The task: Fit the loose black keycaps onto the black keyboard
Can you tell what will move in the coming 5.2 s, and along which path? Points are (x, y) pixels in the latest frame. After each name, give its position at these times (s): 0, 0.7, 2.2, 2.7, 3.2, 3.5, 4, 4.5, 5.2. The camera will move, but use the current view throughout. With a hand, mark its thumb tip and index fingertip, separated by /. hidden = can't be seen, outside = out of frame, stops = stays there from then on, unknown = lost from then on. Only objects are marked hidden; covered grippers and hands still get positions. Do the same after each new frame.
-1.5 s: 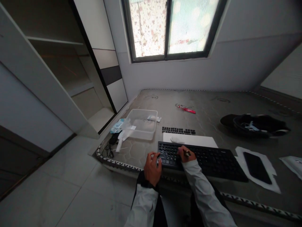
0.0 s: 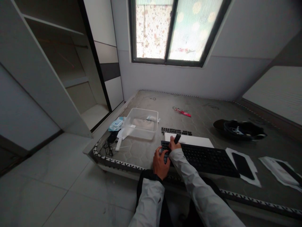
black keycap puller with brush: (176, 139) (177, 141) (176, 150) (180, 147) (184, 145) (190, 145) (183, 154) (177, 157) (176, 159)
black keycap: hidden hidden hidden hidden hidden (167, 153) (164, 155) (162, 151) hidden
left hand: (167, 158)/(168, 151) (167, 158)/(168, 150) (167, 155)/(169, 150) (168, 155)/(169, 151) (171, 155)/(171, 151) (171, 153)/(171, 150) (169, 153)/(169, 150) (166, 151)/(165, 148) (167, 126)/(168, 127)
right hand: (171, 135)/(172, 144) (171, 138)/(171, 144) (168, 145)/(169, 154) unknown

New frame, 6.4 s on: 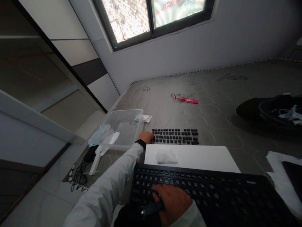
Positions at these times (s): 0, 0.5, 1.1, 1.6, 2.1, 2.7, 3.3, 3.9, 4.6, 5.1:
black keyboard: (208, 197) (208, 197) (208, 197) (202, 194) (197, 188) (196, 188) (203, 193) (189, 185) (192, 184) (191, 181)
black keycap puller with brush: (153, 207) (153, 207) (155, 203) (201, 224) hidden outside (152, 189) outside hidden outside
right hand: (158, 194)/(152, 192) (158, 193)/(152, 192) (156, 196)/(153, 191) (177, 211)/(180, 209) unknown

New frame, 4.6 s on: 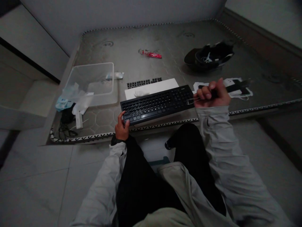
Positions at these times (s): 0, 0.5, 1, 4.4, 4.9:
black keycap puller with brush: (227, 89) (146, 120) (145, 121) hidden (121, 116)
left hand: (129, 120)/(124, 112) (129, 119)/(124, 111) (129, 119)/(124, 111) (120, 121)/(123, 115) (124, 121)/(122, 116)
right hand: (219, 78)/(211, 89) (138, 114)/(136, 122) (138, 115)/(136, 123) unknown

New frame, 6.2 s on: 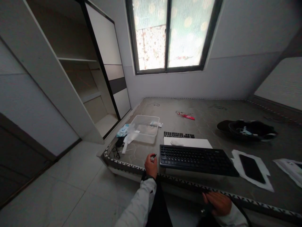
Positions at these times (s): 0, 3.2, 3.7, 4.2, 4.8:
black keycap puller with brush: (207, 209) hidden hidden (208, 193) (211, 194)
black keycap: (153, 158) (162, 138) stops
left hand: (155, 157)/(155, 154) (163, 137)/(162, 137) (163, 136)/(164, 137) (157, 149)/(160, 146) (159, 165)/(160, 161)

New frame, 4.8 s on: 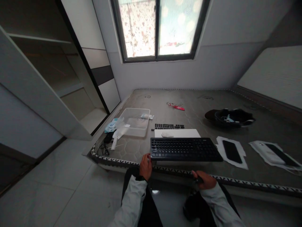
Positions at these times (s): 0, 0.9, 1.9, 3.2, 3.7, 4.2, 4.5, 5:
black keycap puller with brush: (198, 180) (171, 147) (164, 138) hidden (160, 150) (163, 148) (166, 145) (164, 144)
left hand: (150, 158)/(151, 154) (152, 163)/(152, 150) (155, 159)/(152, 149) (151, 155)/(154, 150) stops
right hand: (194, 173)/(193, 175) (169, 138)/(169, 145) (157, 134)/(160, 143) unknown

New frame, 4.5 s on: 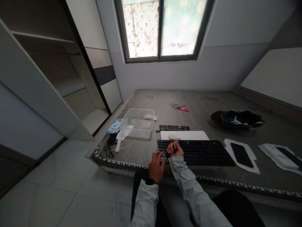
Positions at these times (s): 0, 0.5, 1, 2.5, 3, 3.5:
black keycap puller with brush: (176, 148) (174, 147) (175, 143) hidden (193, 159) (205, 180)
right hand: (177, 141)/(175, 149) (176, 140)/(174, 148) (170, 139)/(170, 148) unknown

